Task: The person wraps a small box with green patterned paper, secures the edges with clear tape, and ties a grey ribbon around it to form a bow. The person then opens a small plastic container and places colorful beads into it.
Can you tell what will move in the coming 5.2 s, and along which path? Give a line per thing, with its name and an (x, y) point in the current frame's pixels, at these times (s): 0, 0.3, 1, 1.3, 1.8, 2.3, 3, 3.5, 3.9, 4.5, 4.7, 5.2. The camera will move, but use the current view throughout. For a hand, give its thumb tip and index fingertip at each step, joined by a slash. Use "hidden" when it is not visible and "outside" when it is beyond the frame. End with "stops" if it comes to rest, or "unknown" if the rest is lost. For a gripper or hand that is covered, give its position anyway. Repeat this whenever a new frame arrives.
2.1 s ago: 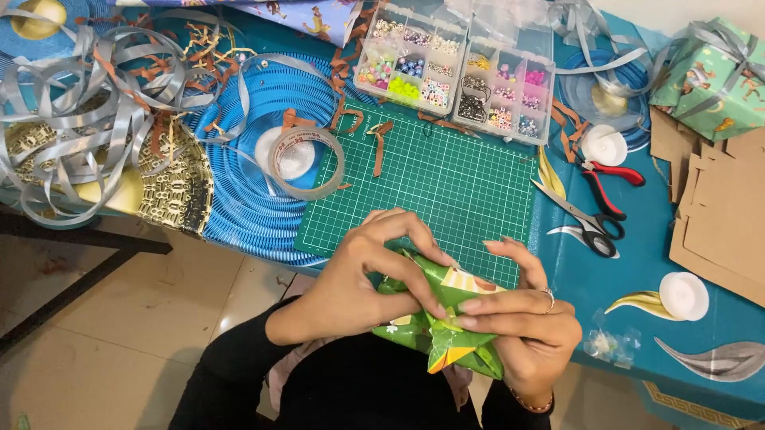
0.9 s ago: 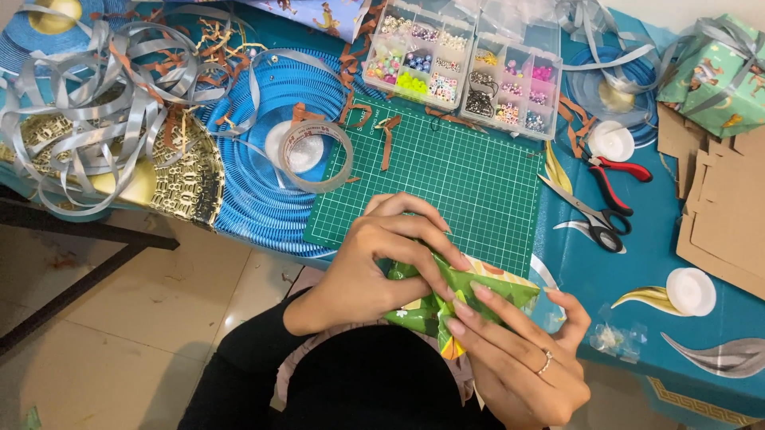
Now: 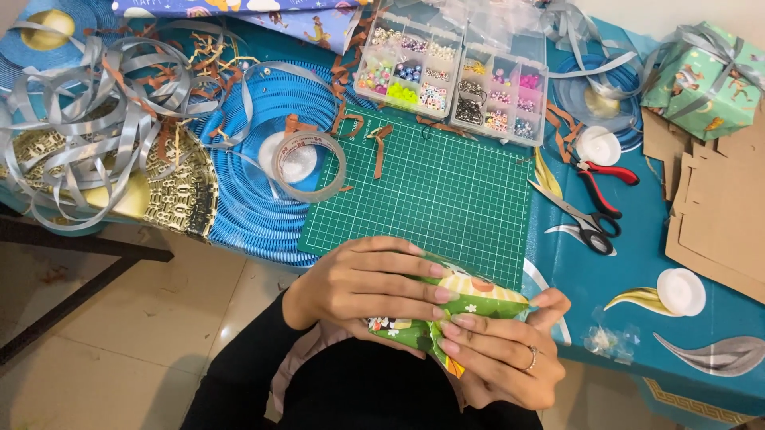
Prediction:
box in green forest-print paper: (452, 311) (452, 306) (469, 286) (469, 280) (462, 246) (426, 185) (448, 230) (475, 215) (470, 218) (476, 217) stops
left hand: (428, 351)/(442, 309) (429, 342)/(444, 300) (442, 322)/(461, 312) (444, 314)/(465, 315) (451, 281)/(450, 261) (407, 133)/(404, 128) (385, 239)/(367, 222) (411, 277)/(412, 239) (400, 333)/(414, 276) (435, 290)/(431, 282) (439, 296)/(436, 290) (443, 301)/(439, 286)
right hand: (471, 342)/(441, 345) (454, 348)/(437, 332) (441, 321)/(491, 342) (472, 344)/(456, 328) (514, 316)/(557, 296) (437, 269)/(496, 225) (508, 260)/(559, 256) (411, 282)/(441, 241) (456, 293)/(456, 264) (452, 310)/(455, 309) (445, 302)/(456, 292) (447, 301)/(453, 290)

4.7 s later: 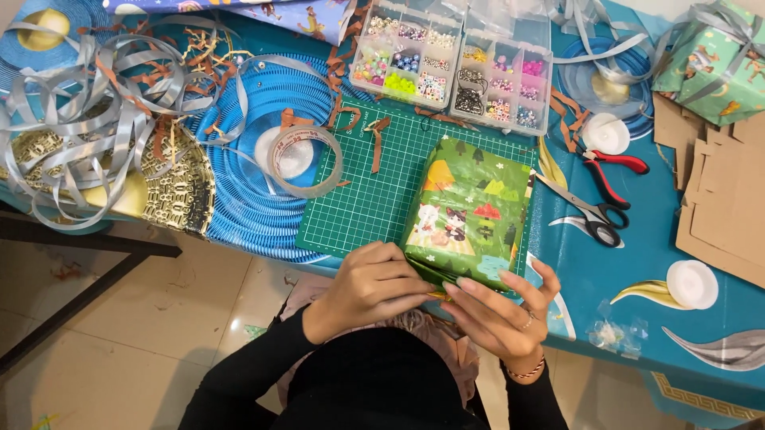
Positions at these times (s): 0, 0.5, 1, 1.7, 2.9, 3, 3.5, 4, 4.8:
box in green forest-print paper: (470, 215) (468, 218) (467, 215) (474, 209) (487, 213) (479, 214) (482, 224) stops
roll of clear tape: (305, 160) (305, 160) (305, 160) (305, 160) (305, 160) (305, 160) (316, 162) (525, 182) (646, 120)
black-handled scissors: (588, 210) (588, 210) (588, 210) (588, 210) (588, 210) (586, 208) (578, 213) (612, 210) (612, 210)
left hand: (434, 292)/(432, 287) (439, 298)/(435, 282) (435, 284)/(438, 286) (447, 281)/(449, 279) (444, 267)/(462, 264) (451, 286)/(466, 263) (323, 191)/(321, 171) (452, 207)/(476, 189) (709, 105)/(643, 148)
right hand: (441, 298)/(452, 288) (444, 297)/(449, 287) (452, 290)/(453, 286) (463, 280)/(469, 288) (615, 218)/(618, 202) (608, 229)/(611, 205) (597, 236)/(605, 229) (578, 238)/(653, 147) (684, 105)/(704, 98)

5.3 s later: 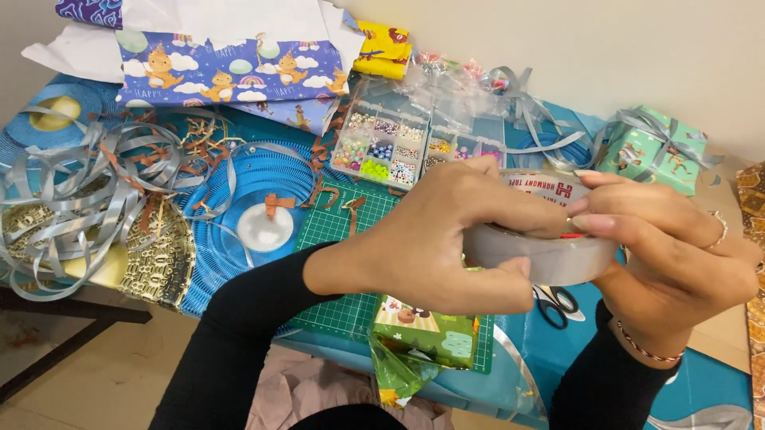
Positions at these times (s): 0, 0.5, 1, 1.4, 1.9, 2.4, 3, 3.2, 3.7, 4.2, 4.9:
roll of clear tape: (540, 229) (534, 238) (523, 237) (496, 249) (511, 262) (512, 280) (508, 270) (510, 275) (507, 269) (509, 276) (501, 282)
left hand: (521, 269)/(502, 259) (519, 281)/(492, 276) (482, 197)/(507, 238) (501, 194)/(535, 174) (538, 214)/(551, 198) (524, 230)/(555, 219) (516, 215)/(545, 194) (524, 220)/(550, 202) (513, 208)/(542, 191) (527, 216)/(547, 200) (527, 221)/(541, 199)
right hand: (565, 236)/(582, 220) (568, 268)/(581, 239) (534, 291)/(549, 220) (512, 266)/(474, 296) (512, 266)/(533, 314) (530, 288)/(521, 328) (514, 297)/(501, 320) (511, 298)/(510, 323) (527, 286)/(509, 316) (500, 300)/(505, 316) (504, 304)/(503, 323)

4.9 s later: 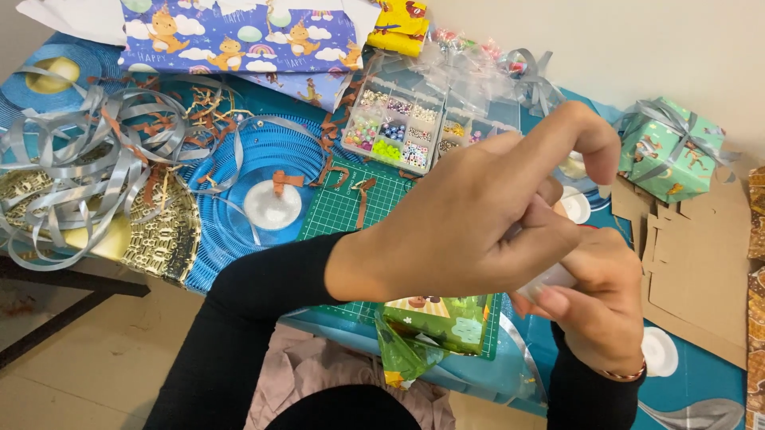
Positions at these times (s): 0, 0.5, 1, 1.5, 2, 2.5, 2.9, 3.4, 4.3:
roll of clear tape: (543, 272) (542, 244) (581, 232) (579, 214) (598, 220) (604, 211) (600, 198) (587, 202) (615, 199)
left hand: (576, 209)/(597, 186) (552, 161)/(595, 133) (583, 235)/(586, 190) (543, 173)/(571, 179) (594, 200)/(581, 193) (584, 214)/(594, 187) (576, 203)/(587, 181) (571, 216)/(592, 186) (599, 218)/(586, 177)
right hand: (538, 295)/(529, 314) (649, 266)/(502, 247) (703, 264)/(558, 250) (666, 229)/(557, 274) (689, 233)/(555, 245) (684, 235)/(586, 273) (671, 229)/(570, 272) (609, 218)/(600, 280) (695, 236)/(627, 276)

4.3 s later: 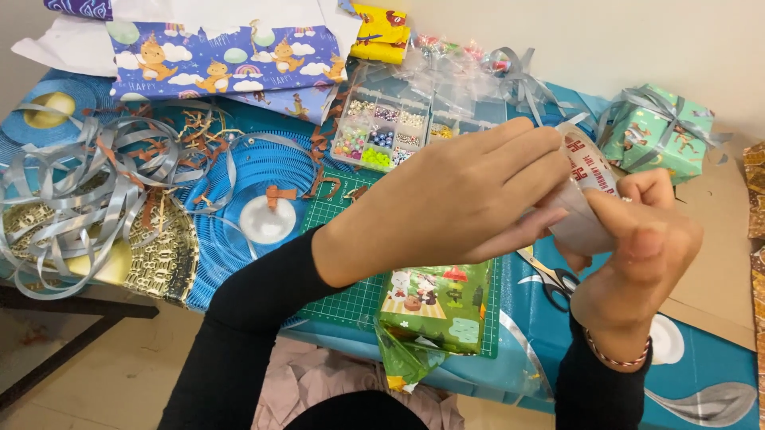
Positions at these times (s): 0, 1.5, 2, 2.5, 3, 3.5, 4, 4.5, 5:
roll of clear tape: (581, 191) (567, 165) (551, 167) (555, 185) (558, 175) (543, 183) (561, 178) (559, 176) (566, 173)
left hand: (567, 210)/(552, 172) (549, 171)/(564, 157) (525, 144)/(528, 146) (546, 157)/(523, 160) (541, 137)/(514, 145) (538, 137)/(515, 148) (571, 176)/(529, 160) (567, 164)/(538, 146) (557, 191)/(542, 163)
right hand: (651, 223)/(604, 265) (615, 155)/(533, 170) (590, 147)/(524, 176) (579, 182)/(548, 235) (581, 190)/(540, 220) (549, 189)/(554, 245) (653, 192)/(567, 218) (630, 171)/(567, 219) (651, 177)/(566, 192)

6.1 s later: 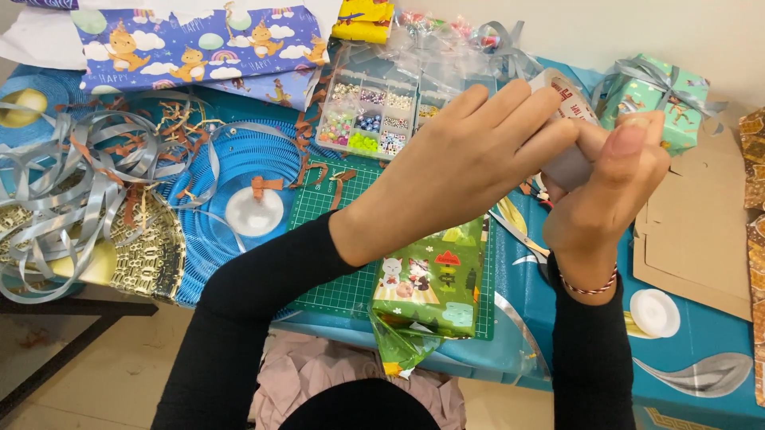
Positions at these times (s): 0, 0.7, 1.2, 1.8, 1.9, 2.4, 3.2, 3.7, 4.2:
roll of clear tape: (562, 128) (544, 154) (561, 157) (514, 134) (493, 128) (502, 149) (441, 170) (456, 174) (428, 175)
black-handled scissors: (534, 247) (534, 247) (534, 247) (534, 247) (534, 247) (534, 247) (534, 247) (541, 256) (591, 260)
left hand: (537, 121)/(541, 134) (517, 124)/(498, 138) (505, 88)/(497, 119) (505, 80)/outside (495, 64)/outside (539, 104)/(491, 6) (506, 124)/(507, 64) (519, 132)/(505, 94) (502, 122)/(483, 84)
right hand: (634, 133)/(559, 208) (643, 139)/(533, 177) (702, 151)/(552, 207) (573, 122)/(524, 162) (530, 123)/(489, 171) (551, 128)/(503, 199) (571, 248)/(575, 245) (564, 280)/(565, 266) (609, 287)/(621, 275)

